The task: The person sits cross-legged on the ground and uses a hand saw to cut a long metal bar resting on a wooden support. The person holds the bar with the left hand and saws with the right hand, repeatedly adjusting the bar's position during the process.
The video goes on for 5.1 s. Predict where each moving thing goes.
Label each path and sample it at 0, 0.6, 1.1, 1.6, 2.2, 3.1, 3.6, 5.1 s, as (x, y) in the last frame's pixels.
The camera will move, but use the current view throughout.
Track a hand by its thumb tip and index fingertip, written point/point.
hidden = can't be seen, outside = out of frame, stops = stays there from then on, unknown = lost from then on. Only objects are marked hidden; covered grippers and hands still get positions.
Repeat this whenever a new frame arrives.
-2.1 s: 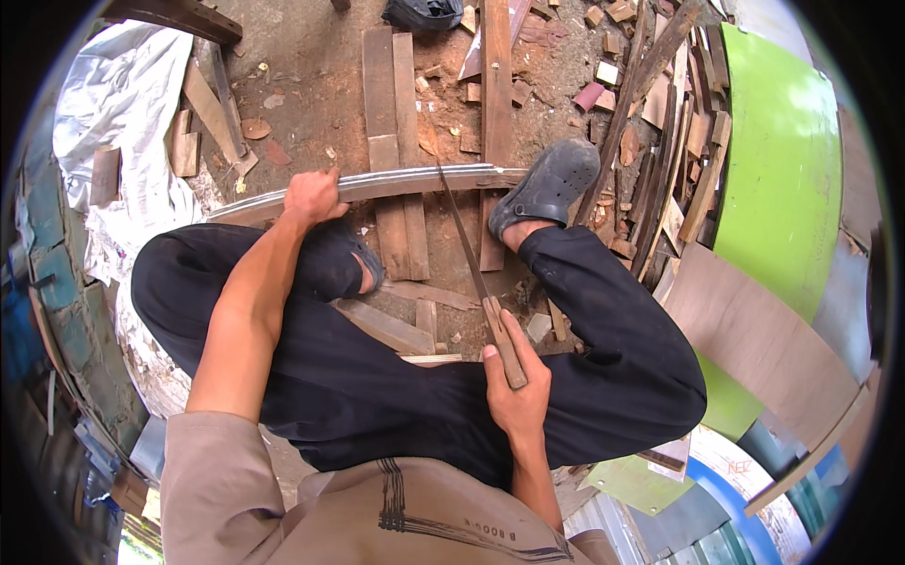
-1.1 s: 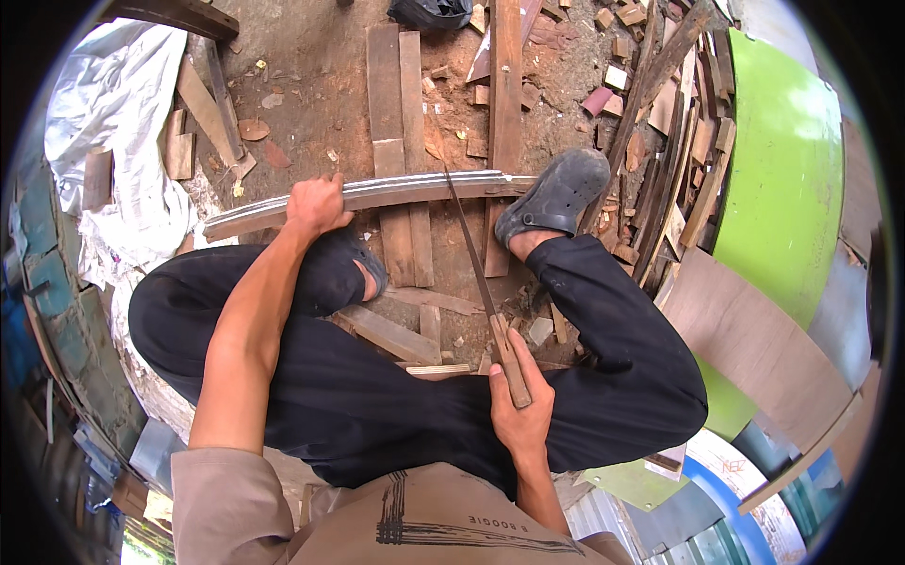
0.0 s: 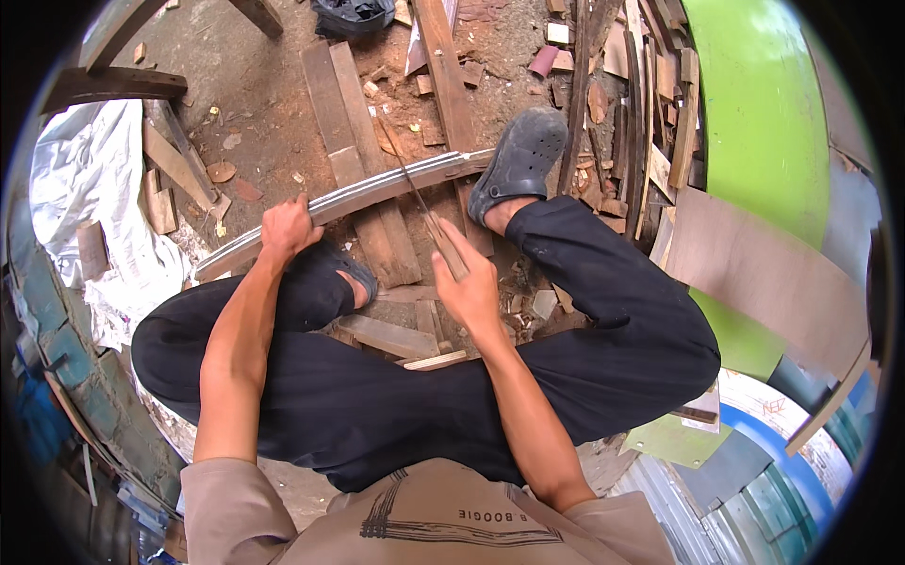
hand saw with wooden handle: (421, 202) (423, 234) (448, 272) (417, 207) (420, 208) (426, 223) (444, 274) (418, 208)
right hand: (440, 271)/(450, 236) (440, 286)/(449, 250) (455, 317)/(465, 275) (437, 272)/(446, 236) (447, 279)/(451, 242) (450, 294)/(458, 256) (454, 317)/(461, 281) (451, 293)/(453, 255)

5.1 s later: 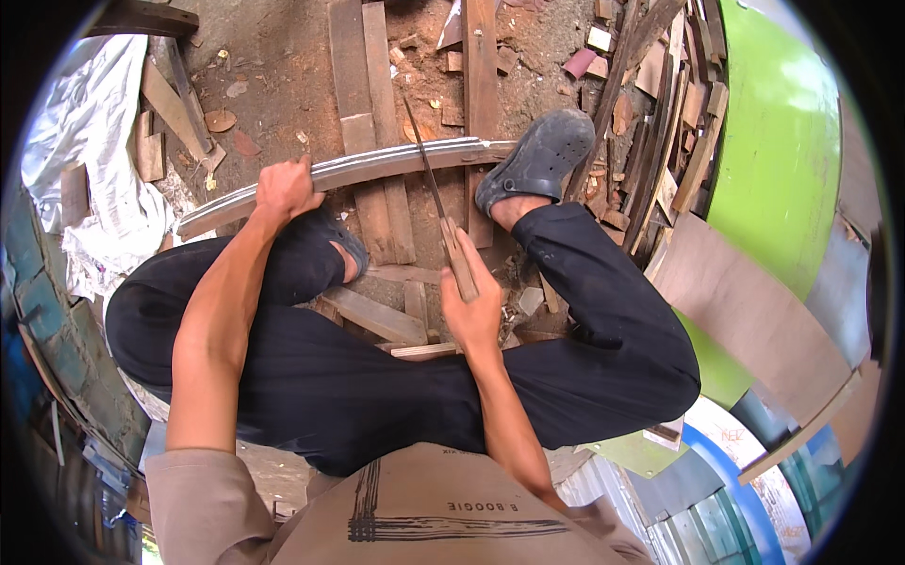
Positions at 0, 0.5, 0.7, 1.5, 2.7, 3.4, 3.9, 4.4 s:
hand saw with wooden handle: (437, 201) (432, 181) (433, 182) (445, 180) (443, 218) (463, 274) (445, 208) (439, 179)
right hand: (456, 294)/(465, 255) (444, 245)/(455, 206) (442, 238)/(454, 197) (457, 264)/(466, 218) (460, 299)/(472, 251) (475, 343)/(483, 295) (465, 292)/(473, 246) (462, 274)/(469, 230)

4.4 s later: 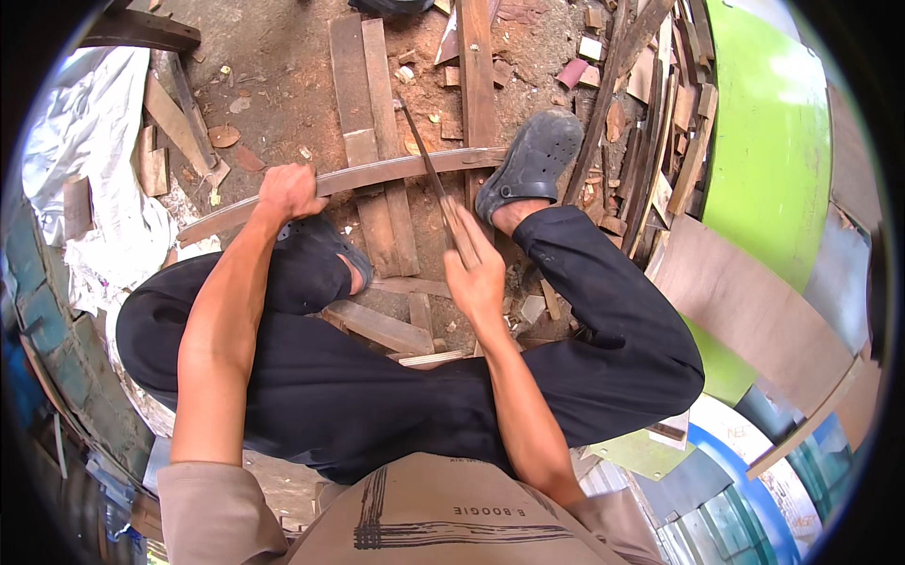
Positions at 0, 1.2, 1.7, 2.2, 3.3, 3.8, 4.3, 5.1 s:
hand saw with wooden handle: (437, 186) (438, 208) (466, 261) (465, 261) (472, 282) (438, 205) (435, 187) (436, 211)
right hand: (462, 278)/(468, 235) (464, 285)/(470, 237) (489, 334)/(492, 283) (482, 322)/(485, 272) (494, 349)/(496, 298) (461, 297)/(467, 250) (443, 271)/(457, 224) (449, 289)/(457, 245)

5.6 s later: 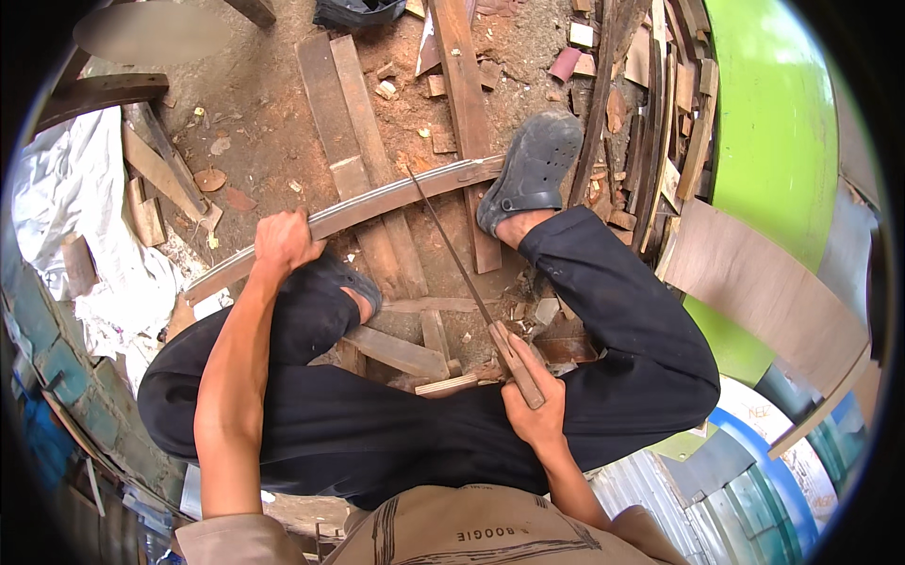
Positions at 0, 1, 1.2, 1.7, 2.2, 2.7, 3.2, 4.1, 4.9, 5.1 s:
hand saw with wooden handle: (472, 292) (442, 231) (451, 245) (435, 196) (431, 192) (548, 303) (545, 305) (543, 319) (543, 293) (538, 291)
long metal and wood bar: (339, 216) (343, 218) (343, 216) (345, 208) (338, 201) (345, 195) (356, 186) (363, 183) (354, 180) (348, 181)
left hand: (319, 236)/(298, 225) (323, 237)/(305, 225) (323, 233)/(304, 222) (324, 230)/(304, 222) (322, 227)/(302, 215) (327, 220)/(304, 195) (414, 192)/(399, 154) (401, 158)/(386, 162) (396, 149)/(385, 150) (399, 160)/(392, 154)
right hand: (496, 356)/(497, 308) (480, 317)/(481, 271) (487, 336)/(489, 289) (454, 265)/(461, 223) (447, 258)/(456, 209) (554, 380)/(572, 333) (538, 380)/(562, 331) (531, 385)/(555, 332) (533, 377)/(549, 327) (531, 377)/(547, 326)

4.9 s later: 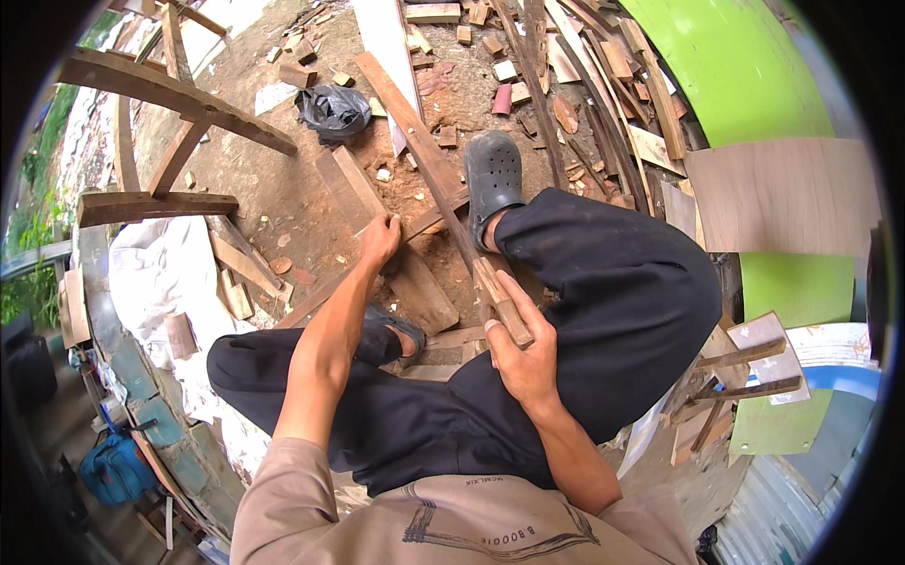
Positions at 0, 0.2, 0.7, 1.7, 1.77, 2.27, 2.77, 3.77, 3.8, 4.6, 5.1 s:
hand saw with wooden handle: (468, 250) (462, 249) (463, 252) (463, 247) (464, 247) (458, 249) (460, 258) (439, 281) (438, 280) (427, 284) (424, 280)
long metal and wood bar: (376, 247) (371, 248) (374, 247) (362, 269) (363, 270) (399, 263) (389, 268) (366, 263) stops
left hand: (397, 215)/(394, 221) (401, 223)/(399, 222) (405, 221)/(399, 221) (381, 235)/(359, 255) (385, 246)/(364, 264) (408, 288)/(377, 266) (387, 290)/(373, 266) (371, 280)/(351, 260) (370, 280)/(351, 260) (368, 275)/(351, 255) (367, 273)/(352, 256)
right hand: (491, 326)/(497, 281) (489, 326)/(493, 281) (487, 329)/(493, 282) (499, 320)/(502, 272) (500, 320)/(504, 272) (495, 318)/(498, 271) (492, 326)/(494, 280) (467, 335)/(469, 290) (466, 334)/(468, 289) (447, 334)/(453, 292) (437, 318)/(440, 281)

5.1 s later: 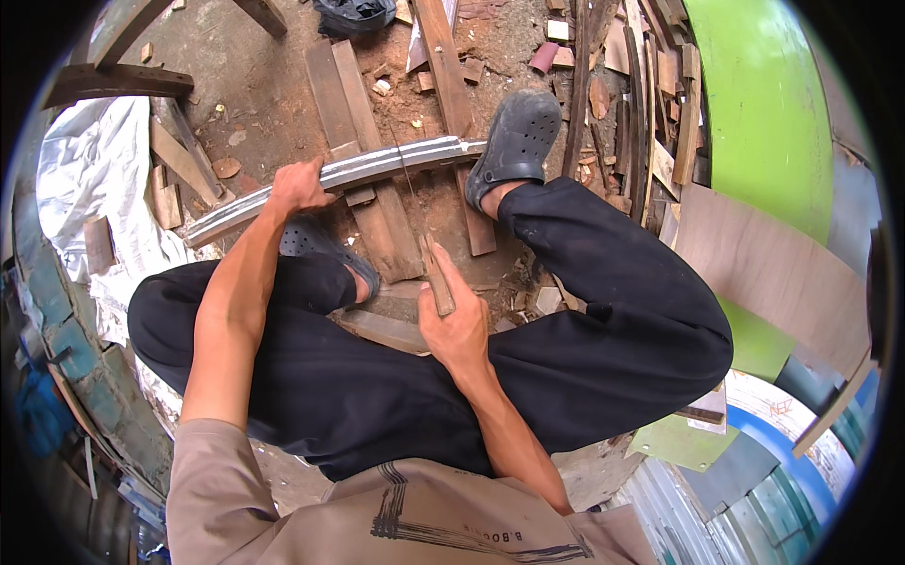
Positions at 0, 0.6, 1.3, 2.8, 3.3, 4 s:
hand saw with wooden handle: (423, 234) (426, 242) (427, 221) (444, 251) (440, 260) (423, 218)
right hand: (430, 284)/(442, 240) (439, 305)/(448, 252) (444, 306)/(450, 251) (468, 330)/(478, 276) (458, 336)/(467, 285) (442, 306)/(447, 252)

